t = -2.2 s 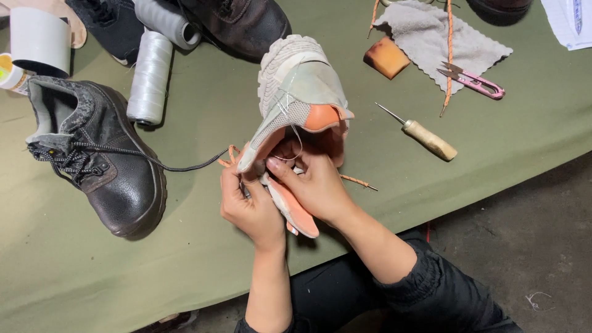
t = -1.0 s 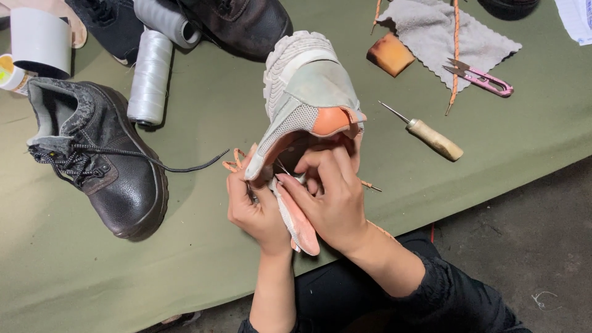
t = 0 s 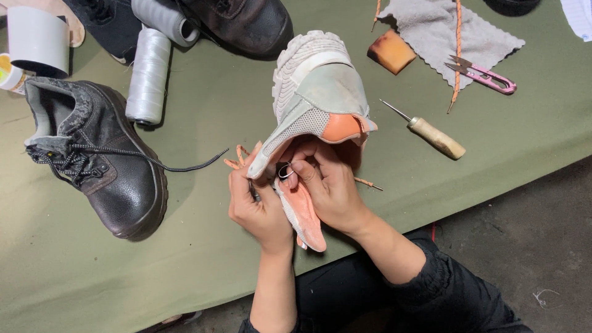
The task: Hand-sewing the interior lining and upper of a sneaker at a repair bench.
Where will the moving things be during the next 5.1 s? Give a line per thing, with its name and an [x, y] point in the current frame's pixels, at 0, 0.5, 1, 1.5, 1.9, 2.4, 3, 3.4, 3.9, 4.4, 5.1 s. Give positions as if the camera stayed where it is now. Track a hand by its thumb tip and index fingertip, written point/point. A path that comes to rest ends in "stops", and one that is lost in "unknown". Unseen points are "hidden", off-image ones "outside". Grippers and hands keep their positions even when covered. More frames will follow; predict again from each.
grey and orange sneaker: [317, 116] [295, 110] [317, 116] [380, 174] [384, 179] [381, 181] [313, 155] [298, 158] stops
strand of white thread: [286, 171] [284, 165] [302, 179] hidden hidden hidden [333, 192] [334, 194] [326, 186] [307, 196] [292, 178]
left hand: [253, 163]/[269, 169] [244, 162]/[257, 176] [251, 166]/[268, 171] [306, 216]/[313, 200] [319, 213]/[325, 204] [332, 221]/[339, 214] [267, 139]/[262, 135] [269, 147]/[277, 152] [283, 161]/[288, 161] [277, 147]/[281, 167] [286, 158]/[282, 166]
right hand: [295, 159]/[289, 169] [306, 168]/[303, 174] [332, 184]/[329, 191] [381, 224]/[390, 248] [410, 251]/[399, 241] [368, 225]/[374, 236] [342, 209]/[328, 222] [346, 207]/[332, 222] [340, 201]/[329, 211] [332, 219]/[328, 229] [309, 161]/[302, 156]

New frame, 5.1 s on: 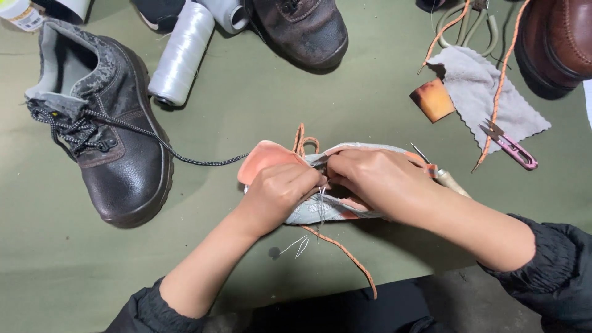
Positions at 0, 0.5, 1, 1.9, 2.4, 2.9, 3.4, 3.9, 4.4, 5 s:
strand of white thread: [322, 203] [343, 166] [330, 213] [320, 192] [335, 173] [339, 182] [330, 174] [334, 181] [333, 180] [340, 180]
left hand: [322, 182]/[313, 188] [337, 194]/[333, 189] [318, 174]/[318, 185] [318, 172]/[315, 164] [329, 173]/[330, 176] [324, 183]/[321, 182] [324, 181]/[321, 182] [323, 180]/[321, 187] [325, 184]/[321, 184] [320, 183]/[327, 182]
right hand: [342, 190]/[337, 183] [349, 158]/[356, 160] [339, 171]/[336, 154] [330, 181]/[332, 172] [340, 157]/[344, 155] [358, 183]/[361, 173] [339, 196]/[339, 179] [442, 201]/[445, 233] [344, 193]/[345, 192] [370, 190]/[371, 185]

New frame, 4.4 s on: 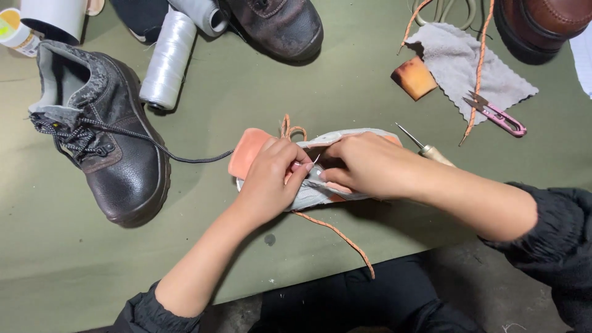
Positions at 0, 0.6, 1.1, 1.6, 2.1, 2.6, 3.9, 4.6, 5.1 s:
strand of white thread: [315, 161] [323, 160] [318, 160] [319, 162] [321, 163] [321, 160] [311, 157] [304, 153] [305, 155]
left hand: [309, 166]/[306, 167] [304, 165]/[310, 163] [292, 176]/[293, 173] [293, 177]/[292, 176] [291, 174]/[291, 175] [295, 172]/[291, 175] [286, 167]/[296, 161] [274, 172]/[275, 175] [288, 179]/[290, 180]
right hand: [325, 171]/[329, 172] [353, 167]/[353, 163] [356, 165]/[340, 154] [353, 164]/[359, 162] [344, 171]/[360, 164] [358, 165]/[360, 158] [330, 162]/[347, 164] [341, 157]/[357, 166] [316, 149]/[300, 152]

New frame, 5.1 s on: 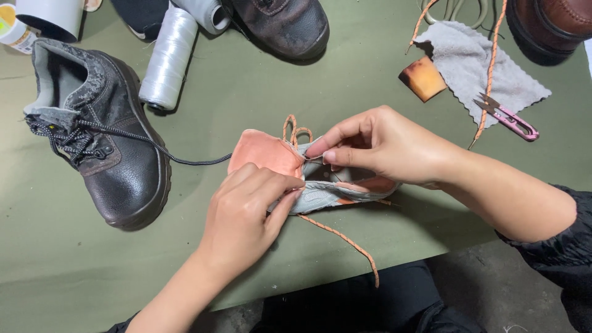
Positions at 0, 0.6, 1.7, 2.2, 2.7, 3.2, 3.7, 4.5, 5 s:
strand of white thread: [313, 162] [313, 168] [324, 166] [327, 163] [324, 164] stops
left hand: [295, 187]/[297, 188] [303, 177]/[302, 176] [327, 166]/[312, 162] [316, 161]/[320, 161] [320, 167]/[319, 167] [319, 168]/[317, 169] [303, 167]/[308, 166] [299, 179]/[300, 169] [295, 178]/[287, 185]
right hand: [325, 156]/[307, 158] [319, 165]/[310, 163] [331, 158]/[325, 158] [336, 172]/[326, 154] [331, 178]/[328, 167] [336, 177]/[346, 181] [355, 172]/[360, 177] [364, 168]/[369, 164] [358, 174]/[374, 171]

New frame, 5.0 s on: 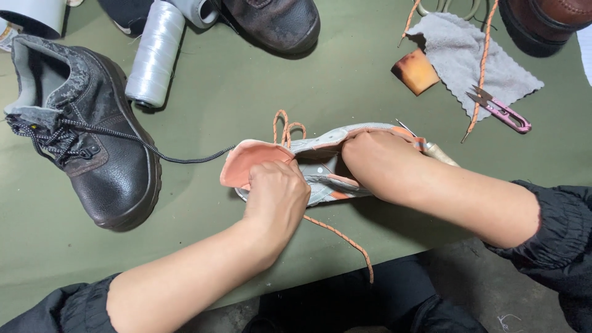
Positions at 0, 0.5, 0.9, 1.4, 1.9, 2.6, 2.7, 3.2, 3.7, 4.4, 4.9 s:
pink thread snips: [500, 110] [500, 110] [500, 110] [500, 110] [500, 110] [500, 110] [506, 106] [511, 101] [550, 102] [328, 174] [326, 181]
strand of white thread: [317, 163] [317, 163] [316, 162] [299, 164] [316, 163] [321, 209] [302, 214] [301, 242] [294, 236] [300, 231] [305, 234]
left hand: [287, 173]/[280, 180] [281, 178]/[280, 180] [281, 184]/[287, 164] [251, 186]/[255, 174] [288, 185]/[282, 196] [311, 172]/[297, 193] [304, 167]/[297, 185] [313, 194]/[306, 206] [305, 191]/[302, 203] [316, 189]/[312, 195] [320, 192]/[312, 200]
right hand: [351, 168]/[367, 164] [344, 170]/[371, 166] [359, 159]/[364, 157] [375, 158]/[372, 156] [357, 165]/[363, 168] [498, 108]/[524, 78] [492, 120]/[524, 80] [506, 101]/[522, 102] [530, 111]/[539, 111] [330, 176]/[361, 169] [331, 180]/[355, 174]

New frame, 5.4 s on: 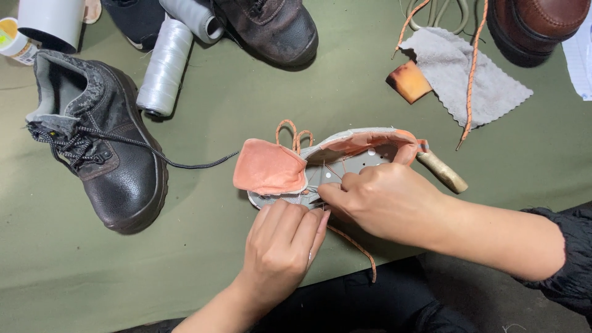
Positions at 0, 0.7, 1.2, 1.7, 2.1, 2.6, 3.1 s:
pink thread snips: [317, 194] [321, 199] [403, 177] [503, 131] [513, 136] stops
strand of white thread: [323, 205] [326, 216] [360, 246] [413, 259] [409, 267] hidden hidden
left hand: [325, 211]/[310, 226] [331, 230]/[322, 237] [361, 256]/[349, 261] [410, 254]/[403, 261] [422, 262]/[414, 265] [348, 207]/[345, 189] [342, 221]/[351, 215]
right hand: [359, 194]/[353, 199] [356, 194]/[356, 204] [397, 178]/[419, 166] [497, 150]/[503, 145] [428, 265]/[425, 263] [426, 269]/[428, 263] [405, 204]/[377, 196]

